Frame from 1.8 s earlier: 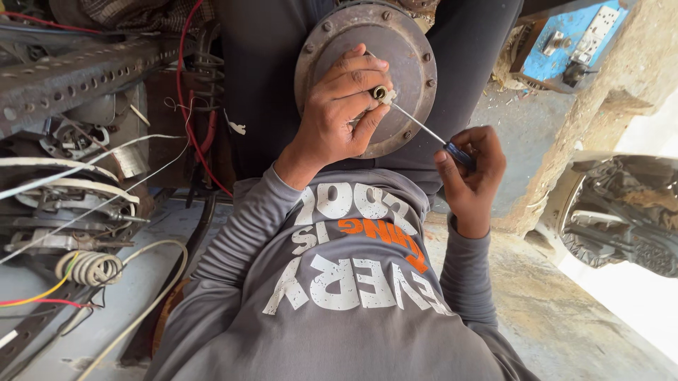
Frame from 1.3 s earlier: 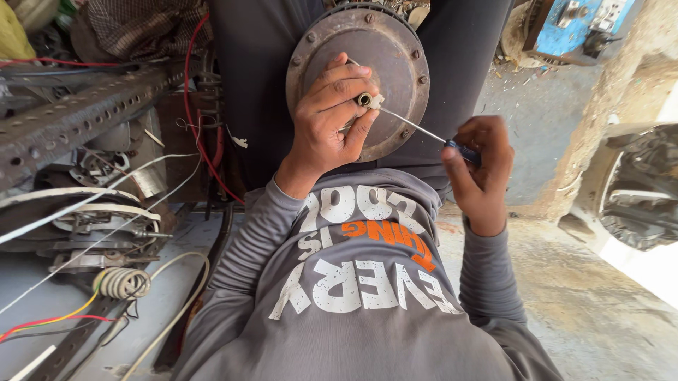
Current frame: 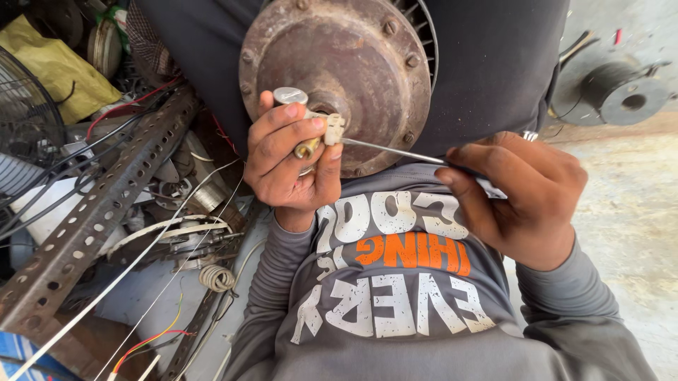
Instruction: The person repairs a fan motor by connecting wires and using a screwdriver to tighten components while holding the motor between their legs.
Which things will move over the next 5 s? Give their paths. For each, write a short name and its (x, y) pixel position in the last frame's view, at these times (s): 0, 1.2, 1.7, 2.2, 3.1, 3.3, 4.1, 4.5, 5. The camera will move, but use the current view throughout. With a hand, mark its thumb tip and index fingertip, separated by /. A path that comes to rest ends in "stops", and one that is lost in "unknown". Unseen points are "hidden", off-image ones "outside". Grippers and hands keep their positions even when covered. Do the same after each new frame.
blue-handled screwdriver: (424, 159) (419, 165) (418, 164) (421, 161) (420, 163) (443, 157) (360, 197) (362, 188) (388, 145)
round metal fan motor with capacitor: (337, 80) (304, 125) (305, 126) (305, 125) (307, 134) (304, 138) (299, 151) (311, 151) (316, 138)
left hand: (333, 141)/(331, 133) (334, 156)/(332, 145) (333, 157)/(331, 149) (336, 157)/(334, 147) (336, 165)/(333, 161) (330, 175)/(328, 168) (330, 199)/(315, 190) (341, 198)/(332, 184) (346, 191)/(344, 184)
right hand: (442, 164)/(461, 163) (431, 167)/(444, 167) (429, 168)/(439, 174) (433, 164)/(439, 171) (446, 152)/(428, 173) (468, 152)/(451, 177) (336, 196)/(338, 188) (357, 200)/(356, 189) (377, 165)/(380, 159)

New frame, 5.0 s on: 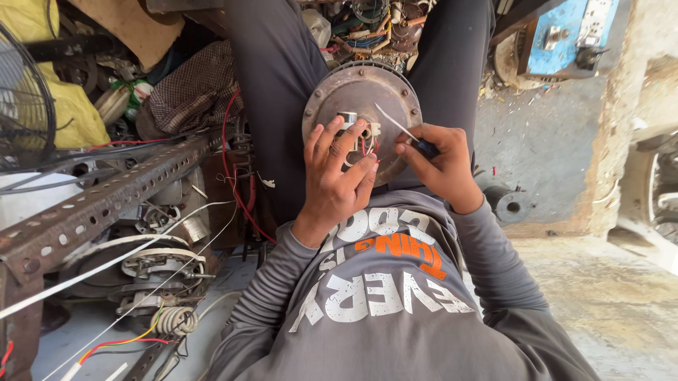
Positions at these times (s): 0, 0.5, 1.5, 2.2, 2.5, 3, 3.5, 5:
blue-handled screwdriver: (408, 133) (403, 138) (415, 155) (418, 157) (398, 156) (383, 166) (373, 159) (361, 156)
left hand: (375, 165)/(373, 161) (379, 159)/(375, 156) (382, 162)/(389, 154) (384, 157)/(382, 153) (383, 158)/(381, 154) (358, 156)/(357, 149) (360, 163)/(358, 156) (355, 163)/(344, 178)
right hand: (398, 147)/(401, 144) (393, 153)/(391, 145) (393, 158)/(398, 145) (396, 158)/(399, 150) (392, 159)/(397, 150) (386, 158)/(374, 143) (379, 155)/(362, 144) (383, 159)/(371, 149)

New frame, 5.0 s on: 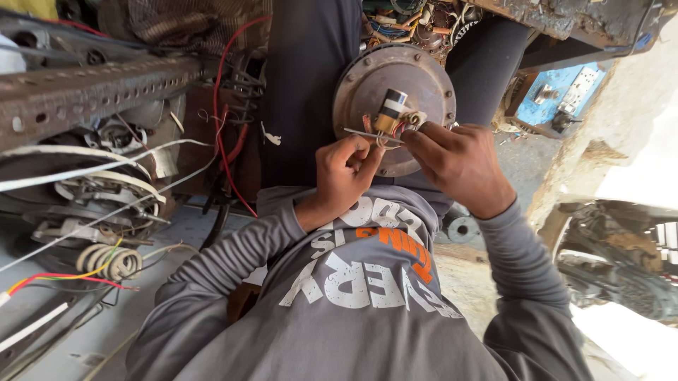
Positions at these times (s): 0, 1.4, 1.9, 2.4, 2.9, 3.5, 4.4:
blue-handled screwdriver: (394, 140) (400, 148) (401, 147) (416, 143) (417, 154) (417, 136) (457, 151)
round metal fan motor with capacitor: (394, 109) (393, 106) (391, 106) (380, 111) (390, 112) (384, 112) (399, 110)
left hand: (381, 145)/(364, 157) (389, 142)/(365, 139) (395, 144)/(370, 137) (379, 144)/(349, 125) (383, 147)/(360, 127) (403, 152)/(401, 137) (392, 149)/(383, 146)
right hand: (415, 151)/(409, 136) (407, 154)/(396, 135) (415, 159)/(399, 137) (395, 155)/(402, 156) (407, 162)/(410, 152) (406, 150)/(408, 145) (441, 162)/(456, 145)

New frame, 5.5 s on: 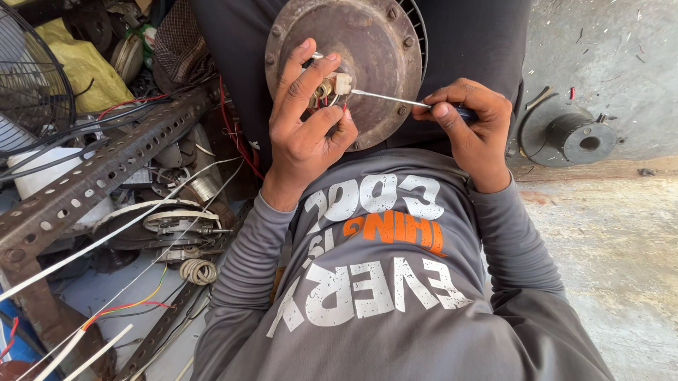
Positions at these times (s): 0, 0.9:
right hand: (434, 104)/(429, 101) (445, 91)/(452, 100)

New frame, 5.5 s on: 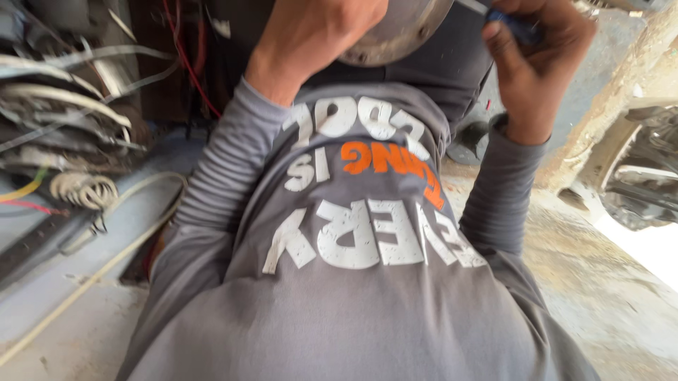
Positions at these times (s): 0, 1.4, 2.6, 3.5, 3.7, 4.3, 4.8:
blue-handled screwdriver: (493, 15) (474, 31) (473, 23) (477, 30) (471, 39) (470, 50) (471, 61)
round metal fan motor with capacitor: (390, 23) (396, 14) (395, 3) outside outside outside outside
left hand: outside/(360, 9) outside outside outside outside/(387, 2) (401, 11)/(383, 27) (404, 22)/(391, 33)
right hand: (488, 27)/(514, 12) (487, 26)/(495, 51) (491, 33)/(501, 46) (488, 39)/(502, 50) (488, 39)/(495, 65) (482, 55)/(495, 63) (473, 70)/(486, 69)

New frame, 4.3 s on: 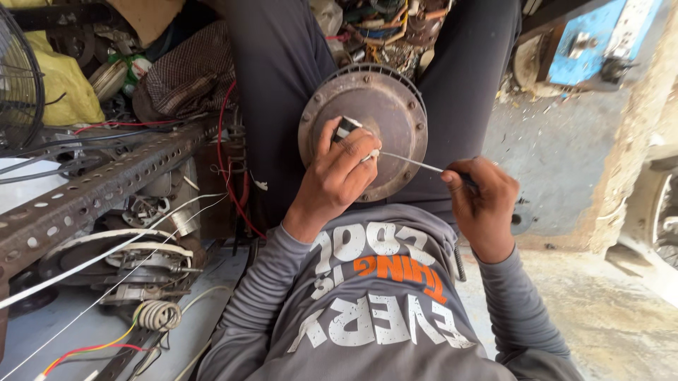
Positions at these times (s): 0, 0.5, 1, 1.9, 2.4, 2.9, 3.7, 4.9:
blue-handled screwdriver: (432, 168) (435, 175) (436, 179) (441, 177) (462, 177) (454, 182) (400, 185) (437, 205)
round metal fan motor with capacitor: (362, 133) (364, 140) (366, 143) (369, 147) (370, 145) (364, 147) stops
left hand: (375, 156)/(366, 168) (379, 162)/(372, 171) (381, 164)/(372, 173) (377, 172)/(367, 180) (376, 176)/(374, 166) (373, 186)/(362, 170) (377, 191)/(363, 173) (384, 191)/(373, 159)
right hand: (441, 171)/(453, 173) (438, 181)/(448, 178) (442, 184)/(448, 185) (455, 178)/(451, 192) (478, 181)/(469, 194) (476, 185)/(460, 194) (402, 197)/(404, 189) (443, 216)/(439, 205)

